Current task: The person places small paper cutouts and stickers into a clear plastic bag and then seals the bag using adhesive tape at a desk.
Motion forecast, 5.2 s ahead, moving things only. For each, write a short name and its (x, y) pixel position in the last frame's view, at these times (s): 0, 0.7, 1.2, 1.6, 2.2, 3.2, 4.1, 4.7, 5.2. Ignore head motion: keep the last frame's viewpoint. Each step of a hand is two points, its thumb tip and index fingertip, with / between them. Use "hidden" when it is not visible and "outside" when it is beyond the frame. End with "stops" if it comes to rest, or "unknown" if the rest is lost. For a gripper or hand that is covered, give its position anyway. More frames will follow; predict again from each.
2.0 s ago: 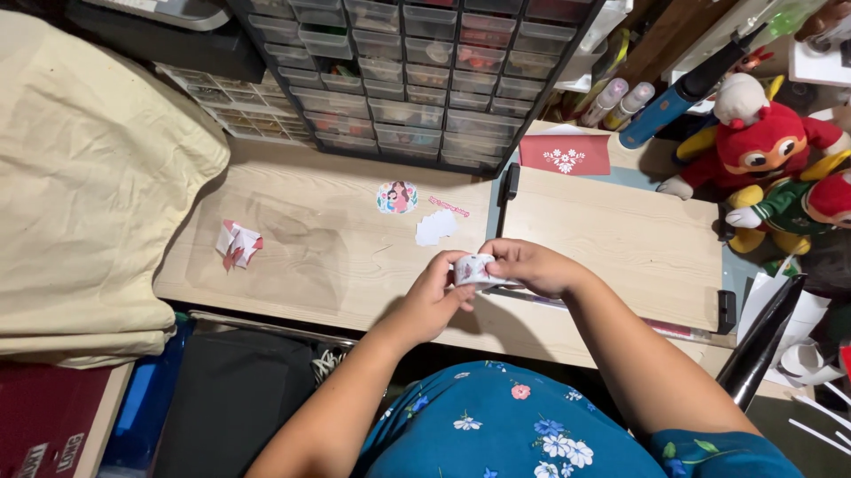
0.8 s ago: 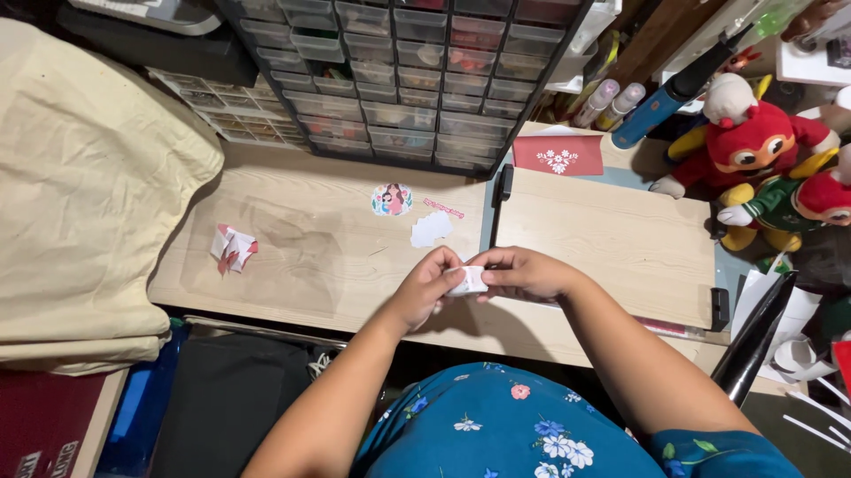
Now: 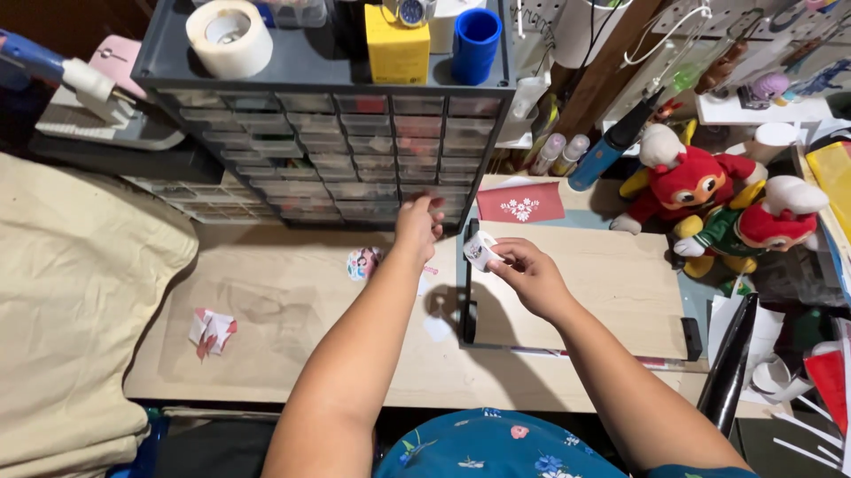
white sticker tape roll: (481, 250) (492, 235) (482, 227) (481, 224) (470, 218) (484, 212) (444, 199) (347, 210) (331, 209)
wide clear drawer with stickers: (433, 202) (433, 215) (433, 213) (437, 215) (440, 222) (442, 217) (433, 202) (441, 200) (441, 200)
left hand: (431, 195)/(431, 194) (422, 237)/(431, 242) (446, 251)/(448, 241) (440, 232)/(437, 231) (433, 219)/(440, 205) (440, 236)/(438, 215) (414, 216)/(423, 202) (282, 195)/(283, 196) (265, 208)/(273, 216)
right hand: (487, 264)/(487, 252) (500, 250)/(501, 238) (487, 244)/(488, 230) (486, 240)/(487, 227) (474, 240)/(471, 228) (487, 234)/(487, 219) (450, 218)/(451, 204) (353, 234)/(349, 220) (337, 231)/(334, 219)

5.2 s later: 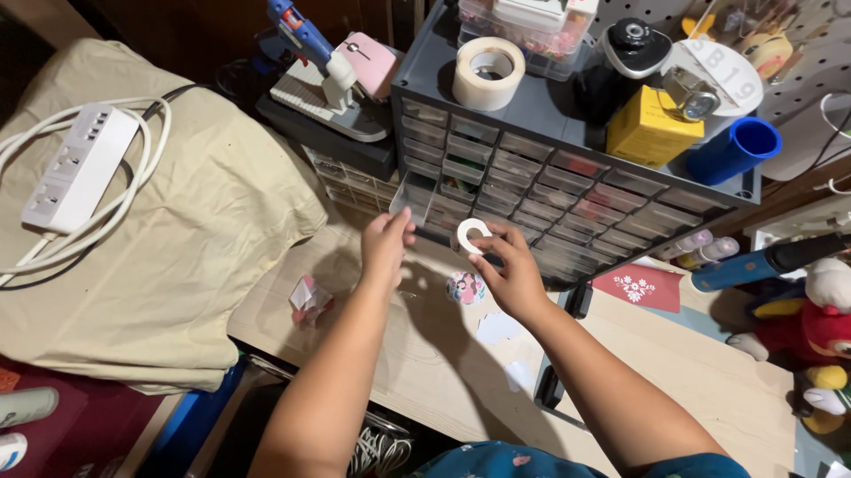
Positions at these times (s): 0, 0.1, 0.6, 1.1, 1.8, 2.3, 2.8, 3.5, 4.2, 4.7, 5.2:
white sticker tape roll: (472, 236) (468, 236) (409, 204) (406, 205) (402, 205) (404, 198) (407, 191) (429, 185) hidden hidden hidden
small clear drawer: (414, 198) (411, 207) (403, 219) (400, 216) (393, 212) (398, 210) (398, 202) (421, 193) (429, 203) (422, 188) (422, 188)
round illustrated sticker: (465, 288) (465, 288) (465, 288) (465, 288) (465, 288) (465, 288) (465, 288) (465, 288) (465, 288) (465, 288) (477, 301)
left hand: (406, 210)/(407, 218) (403, 224)/(403, 235) (405, 234)/(405, 241) (408, 237)/(405, 238) (389, 225)/(397, 239) (399, 221)/(403, 241) (393, 215)/(397, 238) (427, 210)/(422, 211) (444, 222)/(440, 203) (471, 305)/(462, 295) (477, 314)/(447, 284)
right hand: (470, 260)/(471, 246) (466, 260)/(466, 246) (414, 226)/(416, 218) (408, 232)/(415, 224) (411, 230)/(413, 212) (413, 207)/(417, 180) (413, 206)/(423, 190) (436, 234)/(439, 212) (458, 250)/(458, 232) (515, 319)/(513, 307) (516, 361)/(513, 344)

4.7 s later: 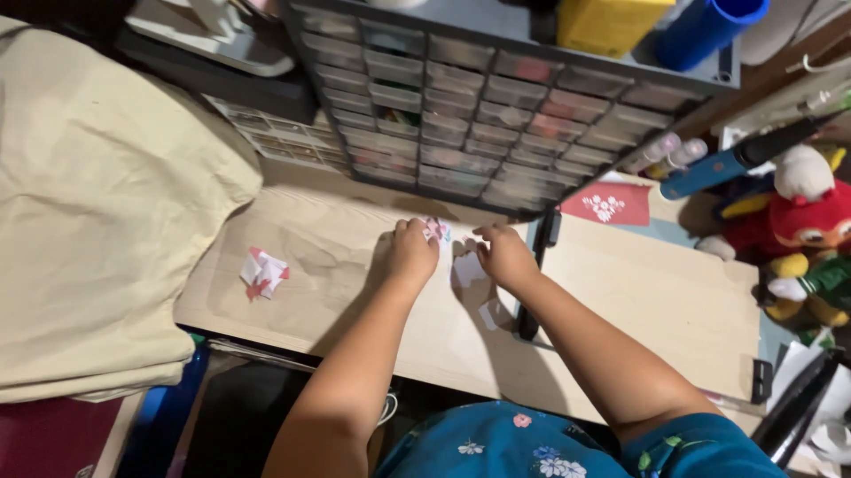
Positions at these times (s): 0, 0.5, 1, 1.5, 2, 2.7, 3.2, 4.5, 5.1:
round illustrated sticker: (433, 231) (434, 232) (449, 253) (495, 264) (489, 311) (536, 309) (538, 312) (576, 317) (576, 317)
pink lettering sticker strip: hidden (478, 245) (478, 245) (478, 245) (478, 245) (478, 245) (486, 269) (479, 257) (479, 257)
large white scalloped backing paper: (468, 270) (468, 270) (468, 270) (468, 270) (468, 270) (469, 270) (477, 277) (495, 321) (477, 318)
left hand: (434, 239)/(424, 229) (441, 246)/(406, 221) (433, 245)/(433, 243) (427, 267)/(439, 268) (496, 316)/(486, 313) (462, 286)/(465, 268) (470, 289)/(480, 270) (468, 311)/(469, 287) (480, 329)/(470, 307)
right hand: (478, 244)/(475, 233) (485, 285)/(480, 269) (476, 273)/(484, 257) (513, 274)/(511, 280) (507, 298)/(502, 297) (545, 306)/(543, 317) (545, 308)/(544, 318) (508, 330)/(506, 317) (492, 331)/(496, 320)

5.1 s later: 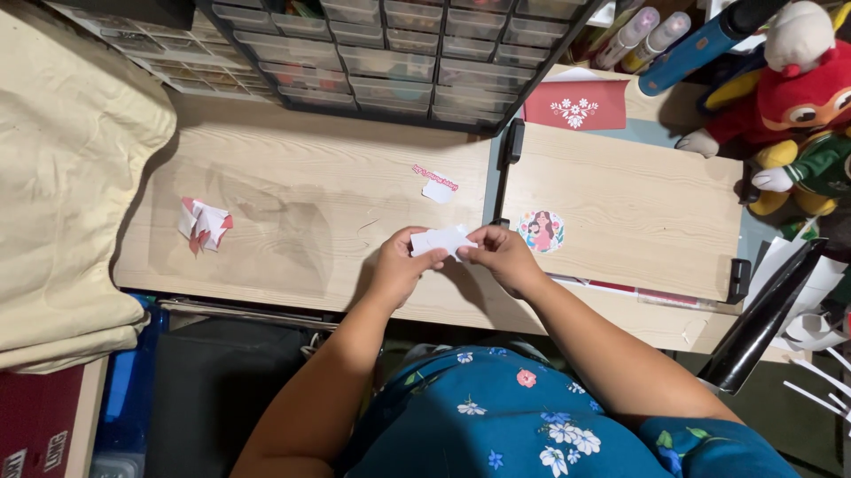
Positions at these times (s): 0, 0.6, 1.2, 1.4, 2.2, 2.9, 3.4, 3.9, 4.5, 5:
pink lettering sticker strip: (435, 177) (435, 177) (435, 177) (435, 177) (435, 177) (431, 179) (452, 194) (532, 247) (540, 228) (540, 227)
large white scalloped backing paper: (439, 242) (439, 248) (434, 261) (434, 261) (431, 263) (425, 260) stops
small white backing paper: (457, 232) (457, 232) (457, 232) (462, 237) (429, 255) stops
left hand: (446, 253)/(434, 233) (435, 255)/(440, 248) (432, 255)/(425, 236) (461, 256)/(451, 230) (429, 270)/(434, 256) (436, 227)/(438, 204) (455, 197)/(460, 197) (535, 249)/(533, 254) (519, 261)/(529, 244) (456, 207)/(442, 192)
right hand: (457, 254)/(461, 242) (459, 260)/(460, 253) (487, 230)/(483, 220) (482, 226)/(481, 218) (473, 244)/(468, 235) (446, 192)/(453, 191) (461, 215)/(462, 217) (533, 236)/(533, 235) (549, 222)/(550, 214) (522, 217)/(531, 199)

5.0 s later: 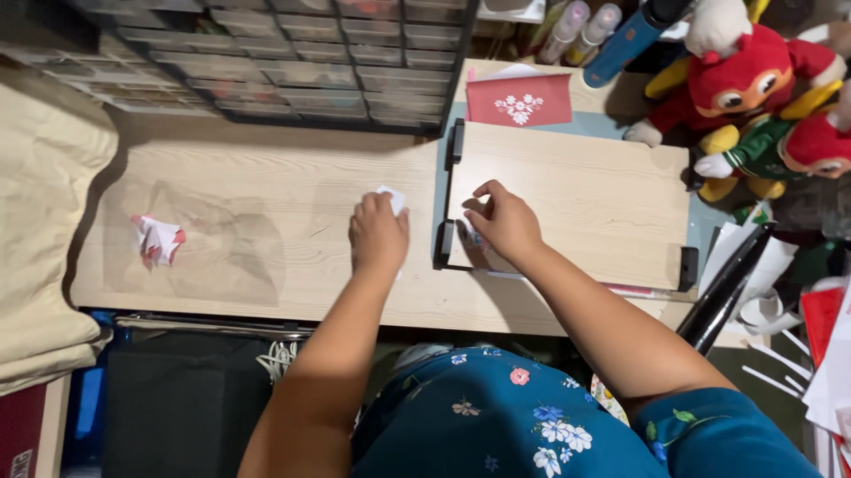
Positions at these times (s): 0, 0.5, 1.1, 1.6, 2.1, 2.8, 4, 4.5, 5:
large white scalloped backing paper: (378, 269) (378, 269) (378, 269) (378, 269) (378, 269) (378, 269) hidden (374, 266) (319, 246)
small white backing paper: (381, 266) (381, 266) (381, 266) (381, 266) (381, 266) (381, 266) hidden (376, 266) (321, 242)
small white backing paper: (391, 199) (398, 213) (356, 271) (356, 271) (356, 271) (356, 271) hidden (357, 271) (290, 254)
clear plastic bag: (197, 247) (197, 247) (197, 247) (197, 247) (197, 247) (197, 247) (197, 247) (197, 247) (180, 243)
left hand: (405, 213)/(390, 199) (402, 214)/(399, 205) (322, 246)/(307, 228) (315, 229)/(322, 250) (325, 239)/(322, 231) (337, 237)/(336, 241) (367, 276)/(366, 260) (374, 273)/(372, 268) (284, 272)/(263, 251)
right hand: (467, 219)/(476, 201) (414, 220)/(415, 194) (370, 240)/(373, 228) (328, 245)/(327, 212) (340, 232)/(340, 230) (378, 267)/(379, 237) (381, 274)/(379, 248) (380, 271)/(375, 267) (325, 245)/(329, 245)

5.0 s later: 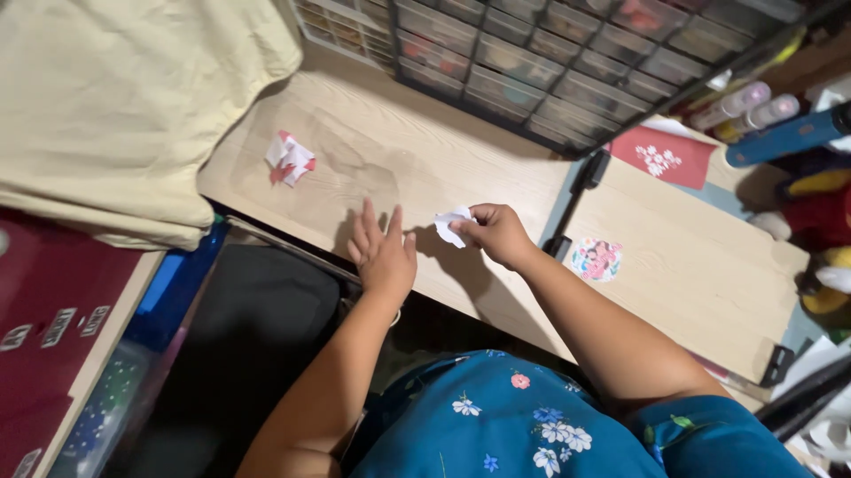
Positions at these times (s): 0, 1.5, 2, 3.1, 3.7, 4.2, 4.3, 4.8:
large white scalloped backing paper: (452, 226) (353, 192) (413, 233) hidden hidden hidden hidden hidden
small white backing paper: (453, 223) (353, 191) (414, 231) hidden hidden hidden hidden hidden
small white backing paper: (455, 224) (371, 197) (437, 245) hidden hidden hidden hidden hidden
clear plastic bag: (319, 177) (349, 200) (402, 238) (528, 410) (482, 372) (485, 353) (487, 357) (470, 338)
crumpled red and white paper scraps: (289, 158) (320, 189) (374, 221) (467, 385) hidden hidden hidden hidden
left hand: (411, 237)/(398, 211) (410, 245)/(417, 214) (453, 284)/(467, 253) (517, 418)/(523, 410) (472, 363)/(455, 340) (481, 353)/(458, 322) (482, 354)/(459, 322) (478, 351)/(451, 319)
right hand: (455, 227)/(457, 229) (476, 267)/(459, 251) (507, 276)/(510, 250) (515, 370)/(509, 369) (530, 317)/(520, 306) (515, 345)/(506, 332) (513, 319)/(500, 290) (494, 356)/(472, 321)

